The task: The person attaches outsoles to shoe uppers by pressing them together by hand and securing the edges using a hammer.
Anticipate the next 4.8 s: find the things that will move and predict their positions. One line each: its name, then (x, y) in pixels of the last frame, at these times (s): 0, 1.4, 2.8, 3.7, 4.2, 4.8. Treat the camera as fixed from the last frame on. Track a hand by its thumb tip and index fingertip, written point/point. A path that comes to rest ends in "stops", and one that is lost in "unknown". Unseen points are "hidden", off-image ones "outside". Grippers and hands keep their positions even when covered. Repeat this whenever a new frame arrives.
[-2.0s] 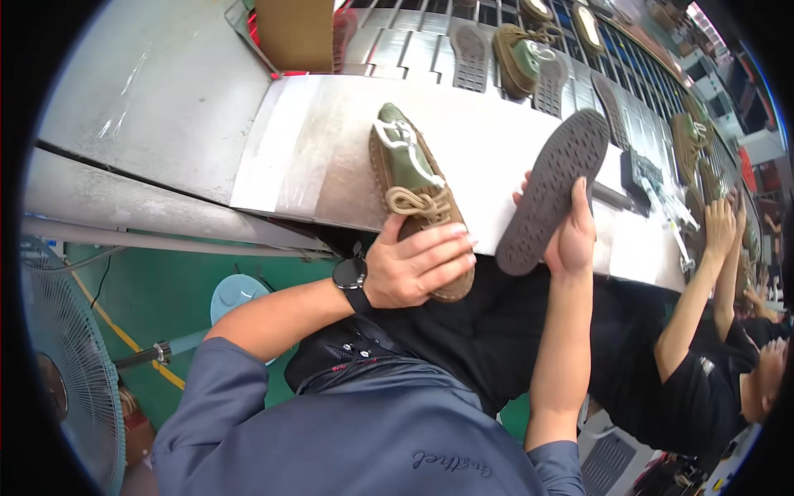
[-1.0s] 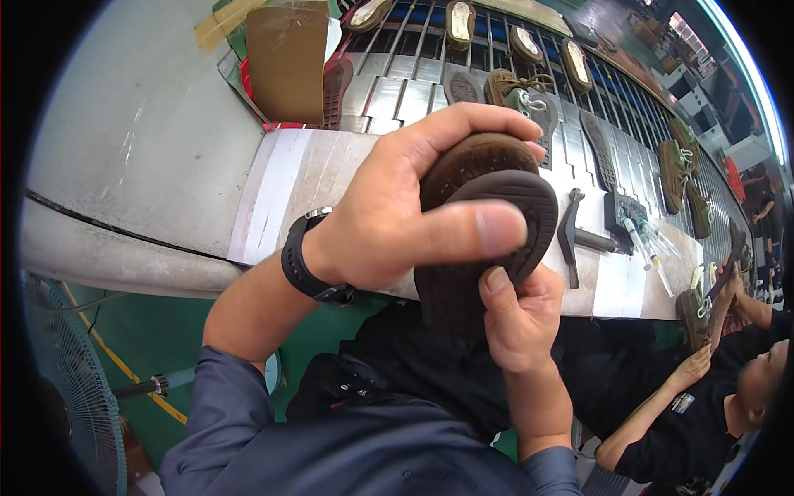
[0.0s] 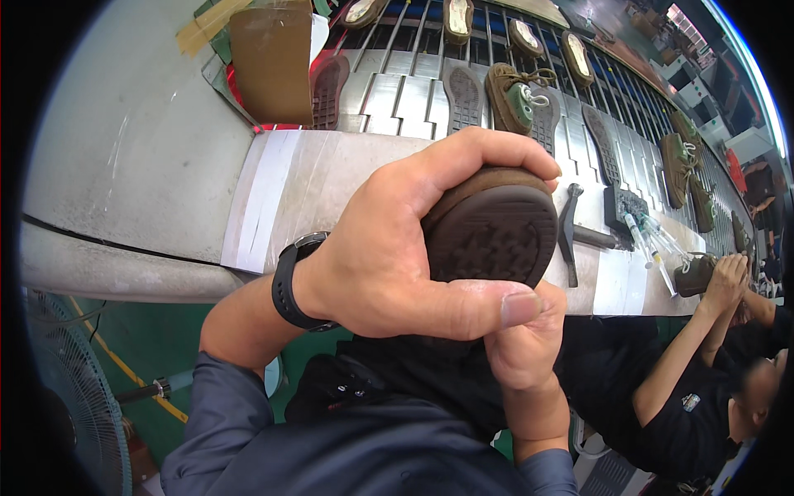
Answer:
brown and green shoe upper: (484, 181) (481, 211) (393, 213) (377, 237) (392, 210) (432, 182)
dark brown rubber outsole: (490, 252) (535, 210) (358, 259) (333, 282) (394, 270) (467, 227)
left hand: (521, 322)/(534, 158) (537, 87)/(569, 108) (304, 201)/(350, 174) (320, 232)/(303, 219) (348, 280)/(338, 270) (463, 155)/(479, 76)
right hand: (486, 294)/(464, 268) (555, 207)/(532, 178) (398, 277)/(417, 271) (362, 283)/(384, 280) (410, 262)/(433, 247) (498, 218)/(553, 189)

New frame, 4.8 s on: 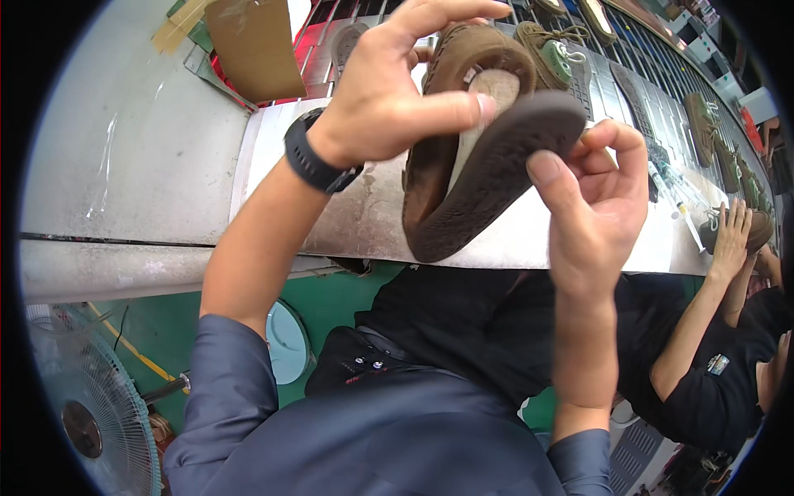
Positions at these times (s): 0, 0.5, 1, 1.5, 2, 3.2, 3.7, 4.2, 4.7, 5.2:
brown and green shoe upper: (453, 130) (417, 97) (427, 113) (426, 109) (410, 170) (402, 181) (409, 190) (403, 191) (408, 193) (410, 193)
dark brown rubber outsole: (496, 174) (470, 140) (463, 164) (458, 203) (457, 138) (444, 147) (442, 168) (433, 165) (438, 170) (440, 165)
left hand: (484, 99)/(490, 20) (456, 227)/(453, 24) (480, 260)/(468, 45) (486, 142)/(476, 43) outside/(470, 34) outside/(438, 45) (428, 60)/(410, 51) (418, 65)/(400, 59) (409, 61)/(400, 65) (408, 60)/(401, 69)
right hand: (530, 162)/(583, 130) (418, 199)/(493, 152) (416, 205)/(469, 146) (438, 208)/(481, 135) (444, 152)/(463, 74) (436, 172)/(434, 112) (428, 209)/(442, 141) (424, 211)/(425, 158) (424, 228)/(431, 162) (430, 225)/(431, 165)

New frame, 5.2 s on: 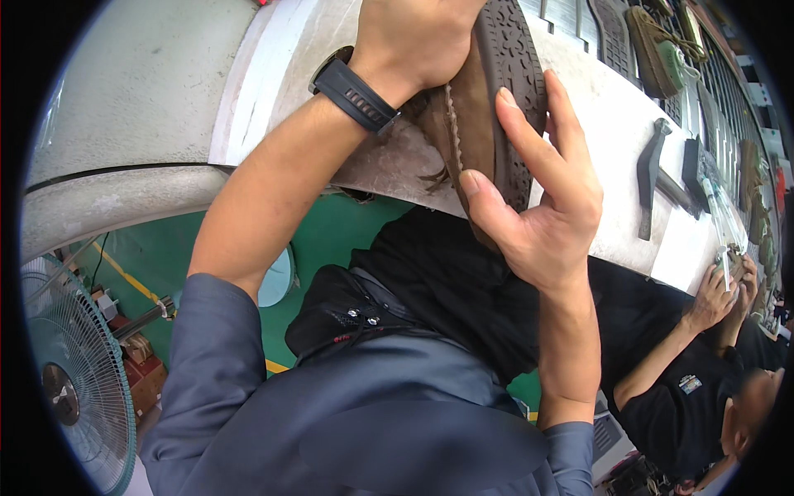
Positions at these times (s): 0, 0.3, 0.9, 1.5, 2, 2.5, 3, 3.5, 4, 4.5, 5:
brown and green shoe upper: (466, 124) (470, 138) (477, 137) (475, 137) outside outside (542, 23) (389, 111) (440, 125) (489, 124) (498, 113)
dark brown rubber outsole: (516, 99) (520, 130) (518, 118) (519, 119) (555, 38) (541, 78) (496, 105) (406, 160) (427, 172) (517, 142) (518, 135)
right hand: (481, 172)/(505, 96) (532, 126)/(559, 66) (483, 139)/(498, 65) (477, 159)/(526, 49) (494, 83)/outside (567, 85)/(618, 67) (514, 116)/(599, 75) (441, 165)/(472, 102) (456, 168)/(469, 141) (571, 92)/(572, 41) (554, 29)/(535, 29)

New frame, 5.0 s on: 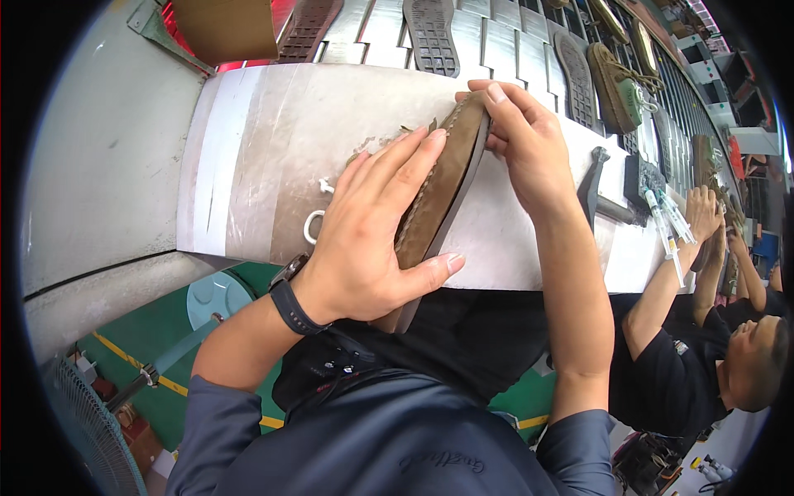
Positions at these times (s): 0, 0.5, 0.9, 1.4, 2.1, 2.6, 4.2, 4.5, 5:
brown and green shoe upper: (437, 186) (435, 189) (431, 196) (429, 206) (439, 191) (462, 211) (493, 187) (497, 180) (491, 174)
dark brown rubber outsole: (457, 205) (454, 203) (450, 210) (445, 220) (449, 217) (490, 216) (516, 189) (517, 186) (512, 179)
cobbler's hammer: (598, 201) (598, 201) (598, 201) (598, 201) (598, 201) (591, 204) (651, 167) (647, 100) (598, 121)
left hand: (443, 255)/(433, 132) (438, 253)/(428, 131) (437, 251)/(427, 129) (434, 248)/(428, 129) (426, 201)/(434, 134) (471, 218)/(456, 143) (509, 207)/(476, 87) (504, 218)/(479, 98) (500, 222)/(477, 100)
right hand: (486, 90)/(469, 85) (466, 115)/(475, 80) (456, 140)/(490, 79) (442, 168)/(493, 86) (410, 261)/(489, 149) (609, 219)/(603, 179) (672, 139)/(632, 125) (609, 68)/(586, 72) (568, 97)/(541, 101)

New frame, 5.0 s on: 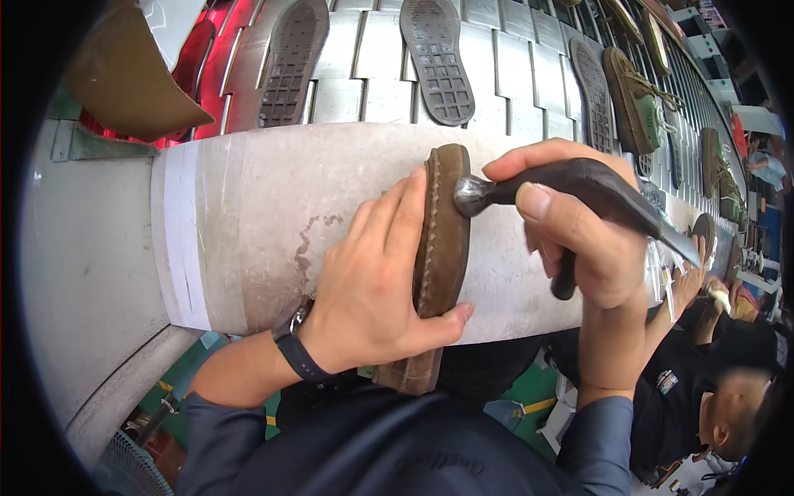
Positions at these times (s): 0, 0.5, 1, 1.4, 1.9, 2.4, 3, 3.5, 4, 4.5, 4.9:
brown and green shoe upper: (440, 254) (415, 259) (447, 295) (468, 310) (457, 321) (443, 320) (438, 316) (440, 309) (421, 311) (327, 301) outside
dark brown rubber outsole: (465, 258) (446, 264) (481, 290) (506, 312) (483, 312) (474, 314) (475, 314) (483, 310) (462, 310) (360, 309) (469, 24)
cobbler's hammer: (577, 192) (565, 219) (550, 375) (566, 423) (572, 419) (568, 426) (571, 420) (563, 346) (560, 220) (556, 205) (553, 207)
left hand: (454, 298)/(420, 163) (440, 284)/(406, 153) (454, 342)/(503, 329) (475, 335)/(511, 322) (463, 340)/(478, 346) (455, 343)/(467, 357) (454, 344)/(465, 361) (455, 355)/(460, 371) (431, 358)/(438, 373) (348, 386)/(285, 321) (424, 88)/(391, 29)
right hand: (528, 183)/(500, 166) (525, 179)/(504, 170) (540, 335)/(522, 315) (577, 400)/(561, 380) (543, 404)/(541, 386) (534, 416)/(526, 387) (559, 397)/(545, 362) (590, 304)/(556, 284) (502, 188)/(494, 178) (567, 231)/(573, 204) (596, 209)/(600, 198)

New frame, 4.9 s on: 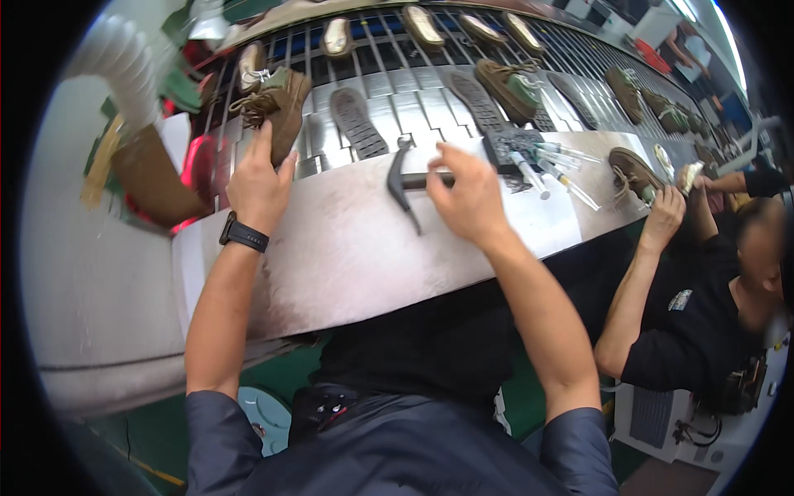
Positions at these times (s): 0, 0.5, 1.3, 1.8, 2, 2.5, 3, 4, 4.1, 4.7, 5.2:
brown and green shoe upper: (279, 105) (324, 105) stops
brown and green shoe upper: (524, 35) (524, 35) (496, 5) outside (301, 137) (258, 233) (264, 258) (285, 223) (288, 221) (291, 222) (250, 261)
dark brown rubber outsole: (573, 99) (572, 100) (529, 36) outside (320, 110) (401, 222) (401, 254) (294, 290) (296, 289) (288, 286) (332, 245)
left hand: (292, 152)/(269, 130) (318, 208)/(313, 186) (320, 216)/(315, 193) (304, 191)/(302, 166) (242, 152)/(275, 137) (202, 195)/(224, 176) (202, 203)/(216, 151) (263, 342)/(295, 194) (267, 345)/(297, 196) (246, 333)/(292, 208) (248, 142)/(316, 135)
right hand: (437, 166)/(438, 158) (576, 109)/(586, 103) (529, 51)/(545, 42) (444, 18)/(476, 7) (330, 160)/(360, 108) (393, 227)/(389, 210) (405, 237)/(394, 226) (323, 316)/(312, 283) (321, 320)/(311, 284) (311, 317)/(299, 289) (351, 223)/(330, 212)

